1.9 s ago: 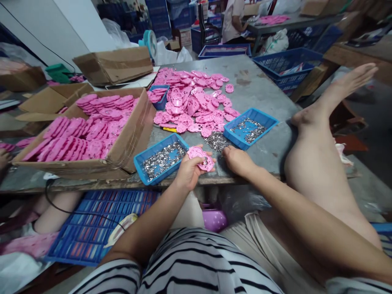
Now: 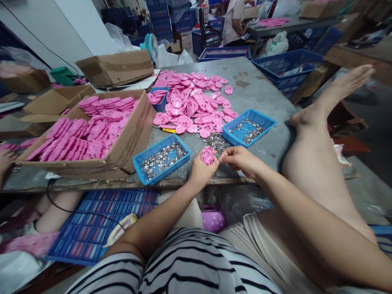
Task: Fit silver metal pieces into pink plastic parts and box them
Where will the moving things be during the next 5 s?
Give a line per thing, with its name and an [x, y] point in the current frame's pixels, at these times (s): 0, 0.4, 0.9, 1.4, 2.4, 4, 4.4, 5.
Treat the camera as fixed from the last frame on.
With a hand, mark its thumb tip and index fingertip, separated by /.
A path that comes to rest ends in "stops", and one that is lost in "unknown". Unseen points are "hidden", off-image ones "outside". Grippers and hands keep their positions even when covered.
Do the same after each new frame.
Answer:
pink plastic part: [208, 156] [206, 154] [204, 160] [206, 163] [204, 151] [18, 124] [31, 136] hidden
small silver metal piece: [219, 161] [217, 152] [214, 158] [215, 161] hidden hidden hidden hidden
left hand: [219, 160]/[215, 153] [202, 147]/[209, 141] [214, 166]/[210, 146] [224, 174]/[207, 156] [207, 146]/[206, 139] [43, 128]/[28, 120] [43, 147]/[32, 138] [50, 148]/[47, 146]
right hand: [219, 161]/[222, 161] [219, 153]/[223, 156] [215, 158]/[219, 163] [217, 161]/[221, 164] [223, 150]/[226, 149] unknown

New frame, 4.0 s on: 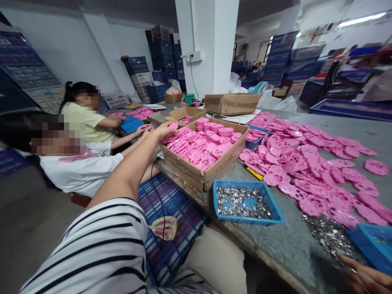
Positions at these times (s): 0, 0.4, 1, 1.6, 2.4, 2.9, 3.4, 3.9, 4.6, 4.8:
pink plastic part: hidden hidden hidden hidden [291, 163] [355, 251] [309, 246] [308, 245] stops
left hand: [180, 132]/[176, 125] [172, 141]/[170, 134] [173, 143]/[172, 140] [254, 159]/[260, 154] [284, 172]/[291, 172] [351, 252]/[325, 219] [329, 249]/[308, 236] [328, 251]/[310, 242] [323, 245]/[309, 241] [326, 248]/[309, 241]

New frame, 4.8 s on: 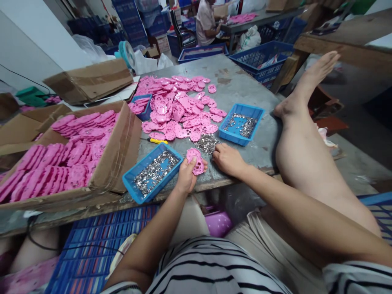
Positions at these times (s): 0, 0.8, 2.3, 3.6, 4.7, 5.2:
pink plastic part: [195, 161] [202, 160] [204, 158] [208, 160] [209, 152] [202, 158]
left hand: [199, 156]/[198, 157] [214, 160]/[210, 155] [213, 163]/[204, 144] [223, 166]/[209, 147] [214, 158]/[207, 141] [206, 162]/[200, 150]
right hand: [213, 157]/[214, 159] [209, 154]/[214, 157] [213, 156]/[220, 160] [211, 157]/[219, 160] [221, 146]/[224, 148] [240, 143]/[239, 143]

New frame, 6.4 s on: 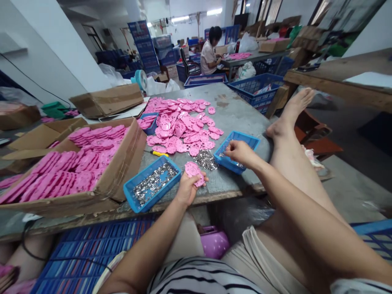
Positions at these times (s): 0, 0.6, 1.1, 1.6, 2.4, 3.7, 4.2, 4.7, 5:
pink plastic part: [195, 173] [203, 175] [199, 171] [198, 165] [205, 171] [207, 170] [192, 169] [176, 165] [192, 165]
blue tray full of metal pieces: [153, 184] [153, 184] [153, 184] [153, 184] [153, 184] [153, 184] [153, 184] [157, 183] [176, 180]
small silver metal piece: [223, 154] [216, 162] [209, 170] [208, 169] [211, 169] hidden hidden hidden hidden
left hand: [204, 175]/[198, 168] [216, 180]/[208, 172] [212, 172]/[203, 166] [211, 170]/[200, 163] [205, 166]/[209, 158] [215, 174]/[211, 162] [199, 173]/[193, 163] [186, 171]/[177, 163] [201, 168]/[192, 161]
right hand: [225, 154]/[225, 155] [218, 179]/[213, 180] [214, 173]/[208, 174] [208, 169]/[212, 171] [211, 167]/[213, 172] [210, 164]/[214, 171] [211, 160]/[215, 166] [204, 167]/[206, 171] [205, 169]/[205, 173]

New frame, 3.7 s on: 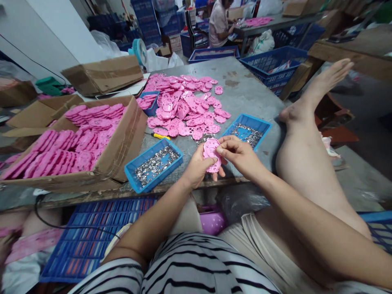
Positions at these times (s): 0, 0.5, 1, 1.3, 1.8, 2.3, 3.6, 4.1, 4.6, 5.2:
pink plastic part: [212, 155] [195, 153] [178, 149] [196, 149] [164, 151] [156, 153] [192, 153] [193, 152] [197, 154] [204, 156]
blue tray full of metal pieces: [154, 165] [154, 165] [157, 167] [177, 164] [175, 169] stops
left hand: [220, 159]/[216, 146] [203, 158]/[197, 147] [188, 155]/[180, 146] [204, 152]/[195, 145] [175, 150]/[166, 145] [166, 152]/[159, 148] [208, 155]/[195, 150] [209, 154]/[195, 149] [193, 143]/[200, 147] [190, 140]/[210, 142]
right hand: [216, 148]/[219, 157] [217, 145]/[220, 151] [208, 152]/[210, 156] [209, 154]/[209, 158] [195, 154]/[191, 155] [194, 154]/[192, 154] [206, 155]/[209, 152] [204, 152]/[209, 153] [205, 151]/[212, 156] [207, 158]/[211, 163]

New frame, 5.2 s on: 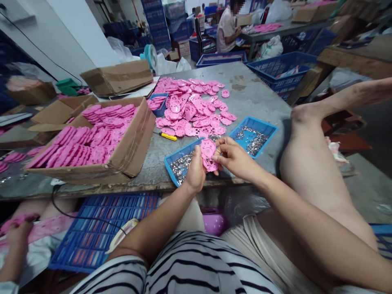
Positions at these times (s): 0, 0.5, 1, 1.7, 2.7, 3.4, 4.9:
pink plastic part: [209, 155] [208, 154] [183, 150] [174, 149] [198, 149] [199, 147] [205, 148]
left hand: [198, 139]/[216, 142] [197, 138]/[216, 142] [193, 155]/[185, 144] [182, 153]/[175, 143] [210, 156]/[200, 146] [214, 152]/[201, 145] [186, 143]/[206, 133]
right hand: [213, 157]/[217, 162] [210, 157]/[215, 158] [203, 155]/[200, 152] [199, 155]/[197, 157] [205, 157]/[211, 153] [206, 151]/[217, 156] [213, 150]/[217, 157]

